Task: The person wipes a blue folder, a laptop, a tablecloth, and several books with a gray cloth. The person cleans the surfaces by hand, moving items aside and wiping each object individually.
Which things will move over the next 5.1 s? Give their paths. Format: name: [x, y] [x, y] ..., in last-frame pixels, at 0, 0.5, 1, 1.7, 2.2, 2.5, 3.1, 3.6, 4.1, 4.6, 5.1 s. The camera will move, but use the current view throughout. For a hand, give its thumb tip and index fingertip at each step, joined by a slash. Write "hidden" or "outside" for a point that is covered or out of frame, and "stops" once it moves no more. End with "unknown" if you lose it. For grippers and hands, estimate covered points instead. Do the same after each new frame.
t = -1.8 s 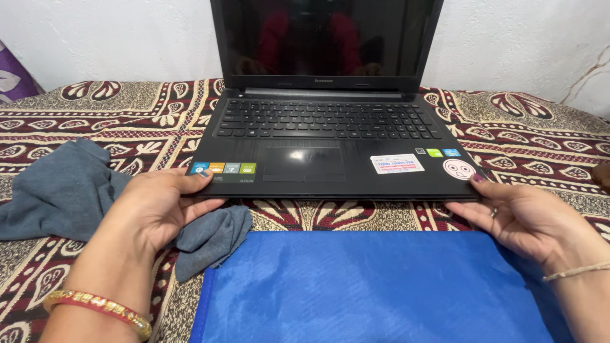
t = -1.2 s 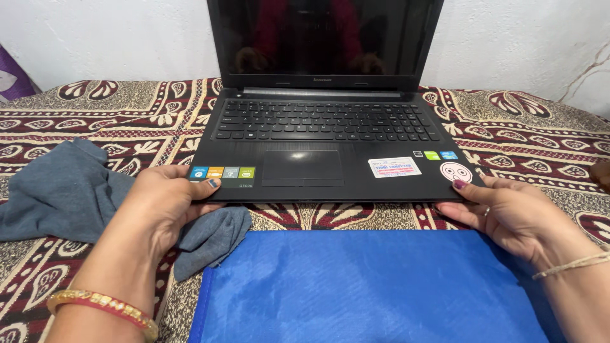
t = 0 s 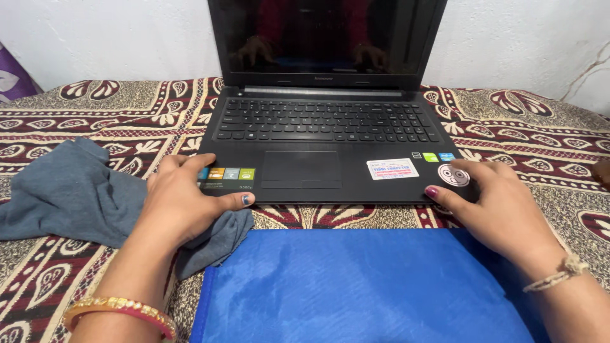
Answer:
blue folder: [381, 295] [381, 295] [381, 295] [386, 327] [456, 259] [379, 194] [309, 137] stops
gray cloth: [86, 198] [86, 198] outside outside outside outside outside outside outside outside outside
left hand: [252, 203]/[209, 158] [236, 206]/[184, 163] [124, 326]/[139, 273] [194, 311]/[171, 264] [198, 323]/[169, 269] [240, 254]/[236, 228] [191, 239]/[155, 176] outside [344, 282]/[332, 236] [540, 234]/[536, 153] outside
right hand: [431, 194]/[456, 164] [454, 196]/[464, 162] outside/[584, 326] outside outside [569, 242]/[531, 216] [445, 170]/[476, 137] outside outside outside outside

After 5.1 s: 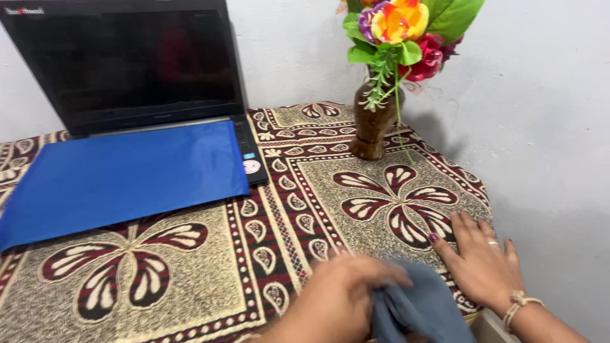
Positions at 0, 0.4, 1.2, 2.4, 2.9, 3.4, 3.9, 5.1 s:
gray cloth: [415, 300] [314, 209] [66, 330] outside outside outside outside outside
left hand: [354, 293]/[393, 284] [312, 184]/[307, 184] outside/[36, 315] outside outside outside [134, 318]/[153, 292] [125, 286]/[128, 246]
right hand: [436, 242]/[452, 212] [438, 241]/[461, 212] [439, 244]/[456, 215] outside outside [267, 301]/[279, 245] [264, 307]/[274, 248] [267, 307]/[281, 248]

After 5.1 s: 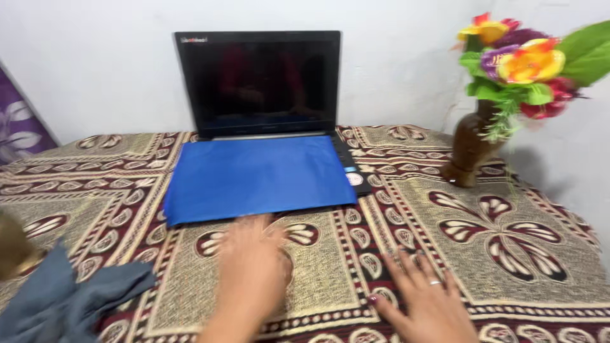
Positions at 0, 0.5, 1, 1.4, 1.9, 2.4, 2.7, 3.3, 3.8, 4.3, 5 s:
blue folder: [260, 176] [260, 176] [260, 176] [260, 176] [260, 176] [260, 176] [254, 181] [370, 160] [393, 289] [515, 247] [485, 245]
brown vase with artificial flowers: [478, 138] [478, 138] [482, 137] [454, 110] [436, 115] stops
left hand: [276, 257]/[280, 225] [429, 191]/[424, 166] [431, 196]/[423, 178] [428, 219]/[424, 195] [431, 220]/[427, 195] [414, 218]/[423, 197] [257, 213]/[257, 181] [292, 99]/[291, 96] [330, 310]/[325, 291] [470, 258]/[453, 235] [456, 278]/[452, 264]
right hand: [377, 302]/[388, 252] [477, 221]/[482, 206] [450, 159]/[478, 143] [430, 126]/[465, 112] [432, 143]/[460, 122] [514, 264]/[529, 235] [520, 273]/[541, 240] [474, 298]/[476, 266] outside/[479, 336] outside outside/[605, 278]

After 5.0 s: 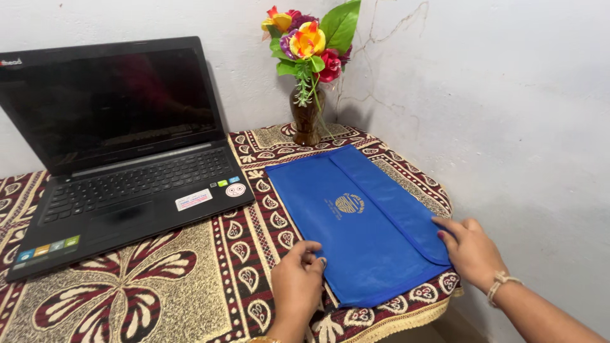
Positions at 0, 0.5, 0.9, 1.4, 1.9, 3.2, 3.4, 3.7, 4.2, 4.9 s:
blue folder: [360, 217] [263, 188] stops
left hand: [321, 262]/[318, 249] [341, 282]/[321, 265] outside/[85, 299] outside outside outside outside outside outside outside
right hand: [441, 234]/[435, 221] [387, 279]/[395, 232] [379, 287]/[389, 257] [227, 316]/[234, 260] [248, 313]/[251, 263] [60, 306]/[55, 257] [63, 302]/[60, 254] [61, 298]/[58, 250] [58, 300]/[62, 253] [64, 287]/[58, 254]

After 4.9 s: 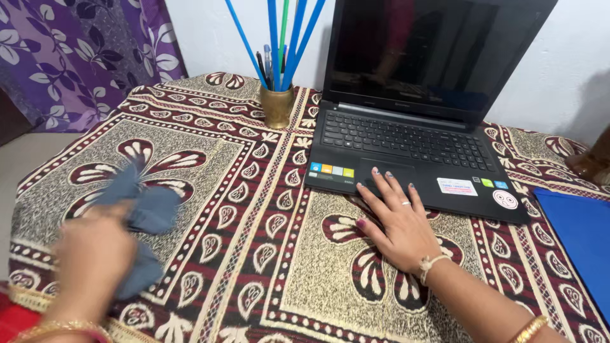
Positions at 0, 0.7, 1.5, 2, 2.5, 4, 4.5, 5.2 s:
gray cloth: [133, 219] [146, 170] [111, 164] [108, 203] [108, 203] [108, 203] [108, 203] [268, 262]
beige book, Practice of Refraction: hidden hidden hidden outside outside [296, 302] [323, 334] [323, 334]
left hand: [123, 239]/[129, 204] [144, 186]/[159, 169] [114, 166]/[111, 160] [147, 239]/[125, 188] unknown
right hand: [363, 221]/[361, 186] [298, 221]/[301, 188] [292, 223]/[297, 188] [285, 236]/[280, 197] outside [382, 336]/[373, 321] [360, 313]/[368, 264] [350, 319]/[353, 264]

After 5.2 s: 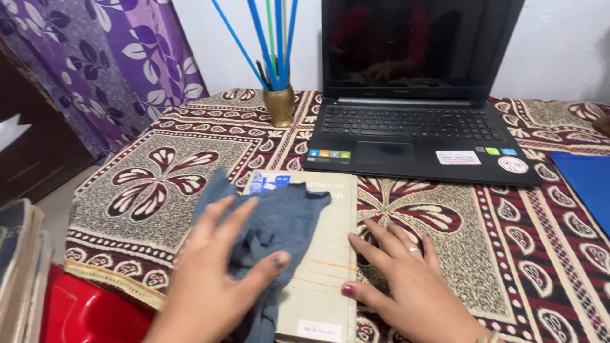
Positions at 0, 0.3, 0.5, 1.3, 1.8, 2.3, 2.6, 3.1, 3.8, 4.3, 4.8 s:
gray cloth: [267, 233] [332, 218] [305, 188] [336, 211] [285, 213] [267, 239] [210, 221] [170, 238] stops
beige book, Practice of Refraction: [310, 257] [310, 257] [310, 257] [310, 257] [310, 257] [310, 257] [310, 257] [310, 257] [280, 245] [263, 167] [289, 246]
left hand: [279, 262]/[252, 211] [359, 240]/[357, 222] [330, 204]/[336, 190] [372, 251]/[367, 224] [315, 233]/[316, 203] [286, 280]/[299, 245] [220, 232]/[223, 210] [232, 260]/[209, 252] [230, 228]/[241, 244] [234, 190]/[230, 159] [357, 294]/[351, 250]
right hand: [354, 290]/[356, 240] [357, 302]/[362, 245] [357, 304]/[364, 252] [366, 305]/[370, 253] [402, 272]/[403, 230] [403, 262]/[406, 230] [399, 268]/[399, 233] [370, 271]/[356, 262] [360, 279]/[346, 260] [371, 272]/[347, 249] [378, 281]/[369, 245]

